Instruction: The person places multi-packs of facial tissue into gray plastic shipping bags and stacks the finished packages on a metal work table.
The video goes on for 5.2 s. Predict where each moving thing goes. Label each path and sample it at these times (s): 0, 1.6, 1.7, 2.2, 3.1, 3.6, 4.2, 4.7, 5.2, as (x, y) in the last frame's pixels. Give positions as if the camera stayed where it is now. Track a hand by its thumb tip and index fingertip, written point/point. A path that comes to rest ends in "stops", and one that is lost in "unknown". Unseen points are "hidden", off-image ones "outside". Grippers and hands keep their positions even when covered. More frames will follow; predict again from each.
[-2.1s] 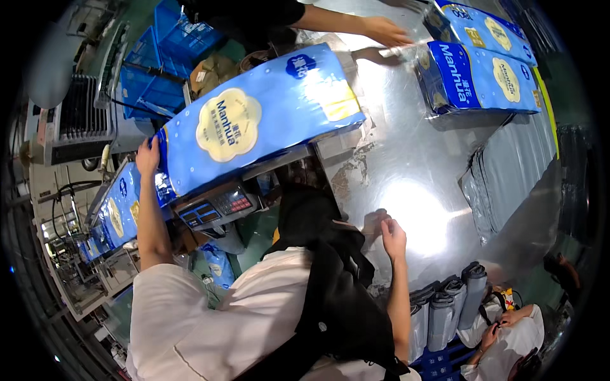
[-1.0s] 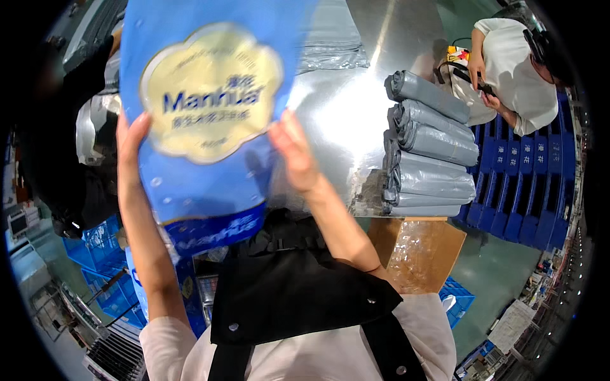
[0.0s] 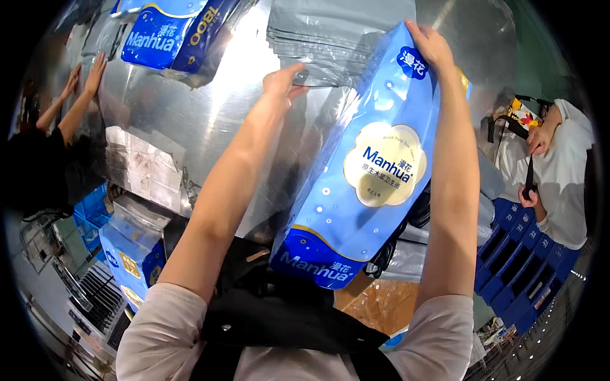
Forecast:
blue Manhua tissue multi-pack: (372, 167) (387, 146) stops
gray plastic shipping bag: (329, 38) (267, 34) (273, 13) (79, 223) (68, 266) (91, 172) (225, 96) (291, 37) (293, 31)
stack of flat gray shipping bags: (324, 48) (324, 48) (324, 48) (324, 48) (272, 72) (317, 52) (317, 52) (317, 52) (297, 8)
left hand: (299, 64)/(292, 71) (212, 61)/(213, 77) (181, 52)/(184, 68) (77, 246)/(82, 237) (87, 273)/(89, 269) (99, 255)/(101, 250) (133, 212)/(134, 208) (168, 169)/(169, 167) (174, 161)/(164, 152)
right hand: (407, 23)/(419, 32) (316, 5)/(318, 2) outside (293, 8)/outside (349, 27)/(388, 25) (237, 82)/(225, 97) outside outside outside

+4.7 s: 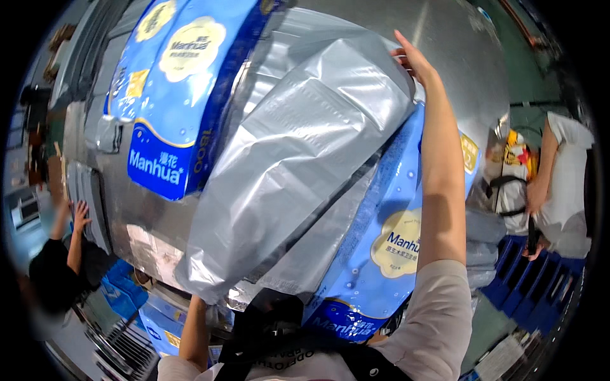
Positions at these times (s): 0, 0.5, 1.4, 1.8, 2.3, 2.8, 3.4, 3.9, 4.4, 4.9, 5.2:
blue Manhua tissue multi-pack: (391, 233) (391, 233) (391, 233) (392, 253) (363, 260) (344, 279) (349, 249) (333, 245) hidden hidden hidden
gray plastic shipping bag: (295, 162) (297, 159) (339, 116) (335, 119) (318, 139) (368, 123) (370, 129) (361, 173) (325, 261) (329, 262) (328, 279)
stack of flat gray shipping bags: (319, 229) (299, 158) (326, 121) (330, 137) (303, 179) (303, 179) hidden hidden hidden hidden hidden
left hand: (198, 261)/(198, 259) (205, 261)/(194, 252) (280, 125)/(273, 118) (282, 122)/(275, 117) (309, 155)/(313, 134) (317, 126)/(312, 122) (296, 155)/(292, 155) (284, 195)/(280, 184) (283, 302)/(283, 297) (277, 290)/(276, 293) (273, 294)/(277, 294)
right hand: (392, 36)/(391, 53) (372, 57)/(385, 41) outside (457, 137)/(464, 161) (384, 158)/(404, 142) (355, 199)/(372, 189) (408, 162)/(414, 151) (396, 196)/(398, 188) (346, 312)/(351, 302) (366, 292)/(367, 294) (323, 310)/(329, 310)

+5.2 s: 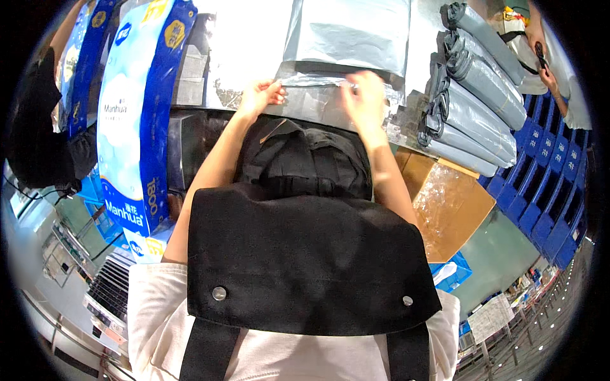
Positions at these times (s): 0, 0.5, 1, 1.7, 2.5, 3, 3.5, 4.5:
gray plastic shipping bag: (348, 38) (347, 48) (343, 54) (343, 53) (352, 41) (347, 3) outside outside
blue Manhua tissue multi-pack: (138, 114) (138, 114) (138, 114) (138, 114) (138, 114) (138, 114) (138, 114) (154, 67)
left hand: (279, 83)/(282, 88) (278, 86)/(282, 84) (282, 84)/(284, 81) (275, 83)/(277, 77) (275, 56)/(285, 49) outside outside (106, 90)/(108, 88)
right hand: (346, 84)/(354, 83) (281, 82)/(282, 77) (286, 80)/(285, 68) (398, 178)/(400, 172) (417, 81)/(412, 72) (386, 17)/(384, 17) outside (240, 69)/(242, 56)

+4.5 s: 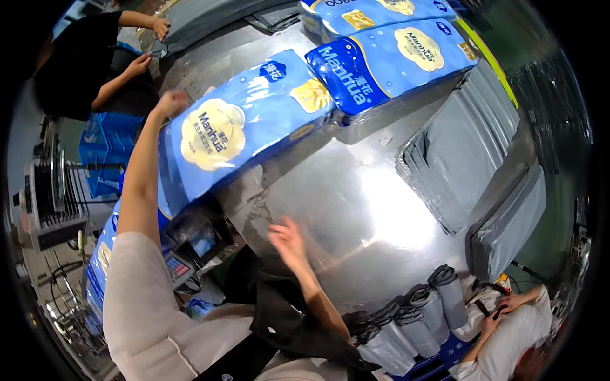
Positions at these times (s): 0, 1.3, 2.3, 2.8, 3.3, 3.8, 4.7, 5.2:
blue Manhua tissue multi-pack: (234, 129) (401, 244) (382, 240) (372, 239) (363, 238) hidden hidden hidden
gray plastic shipping bag: (465, 143) (465, 143) hidden hidden hidden (336, 267) (342, 269) (341, 261)
left hand: (189, 104)/(192, 101) (412, 167)/(410, 165) (443, 142)/(441, 139) unknown
right hand: (278, 236)/(289, 218) (458, 245)/(474, 255) unknown

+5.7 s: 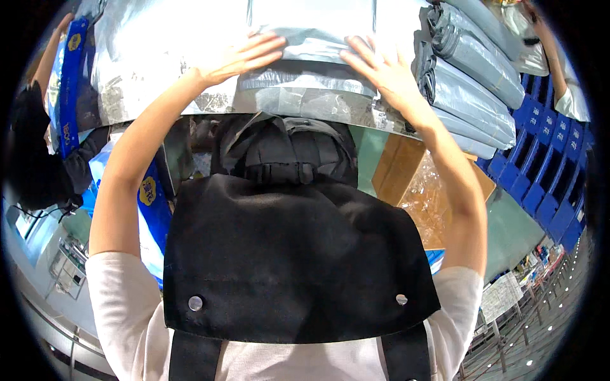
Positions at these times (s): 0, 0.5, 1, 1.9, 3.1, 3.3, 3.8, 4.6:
gray plastic shipping bag: (310, 33) outside outside hidden hidden hidden hidden hidden
blue Manhua tissue multi-pack: (138, 200) (138, 200) (138, 200) (138, 200) (143, 112) (136, 81) (152, 85) outside
left hand: (241, 56)/(266, 45) (238, 11)/(242, 7) outside outside (136, 232)/(130, 227) (129, 178)/(130, 175) (114, 148)/(128, 134) (265, 8)/(267, 9)
right hand: (385, 72)/(362, 53) (378, 17)/(376, 14) outside outside (177, 106)/(190, 92) (178, 97)/(199, 80) (180, 83)/(192, 79) (374, 15)/(388, 14)

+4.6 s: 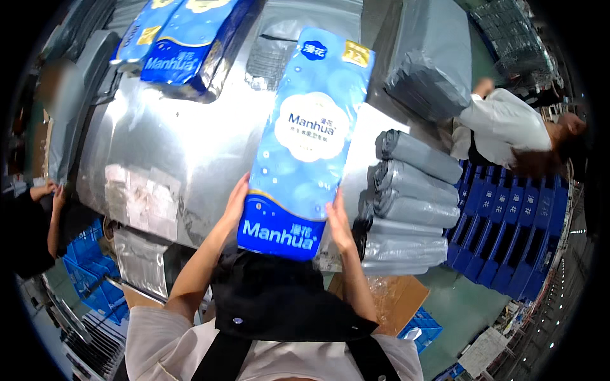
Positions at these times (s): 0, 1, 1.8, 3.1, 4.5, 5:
blue Manhua tissue multi-pack: (307, 141) (305, 118) (291, 160) hidden hidden hidden
gray plastic shipping bag: (310, 19) outside (317, 46) (275, 192) (272, 202) (269, 200)
left hand: (249, 183)/(250, 174) (307, 24)/(305, 23) (258, 123)/(255, 122) (223, 237)/(223, 243) (222, 227)/(221, 231) (209, 224)/(211, 227)
right hand: (326, 204)/(340, 190) (320, 23)/(331, 8) (343, 140)/(347, 138) (270, 222)/(273, 212) (249, 238)/(252, 234) (369, 307)/(374, 294)

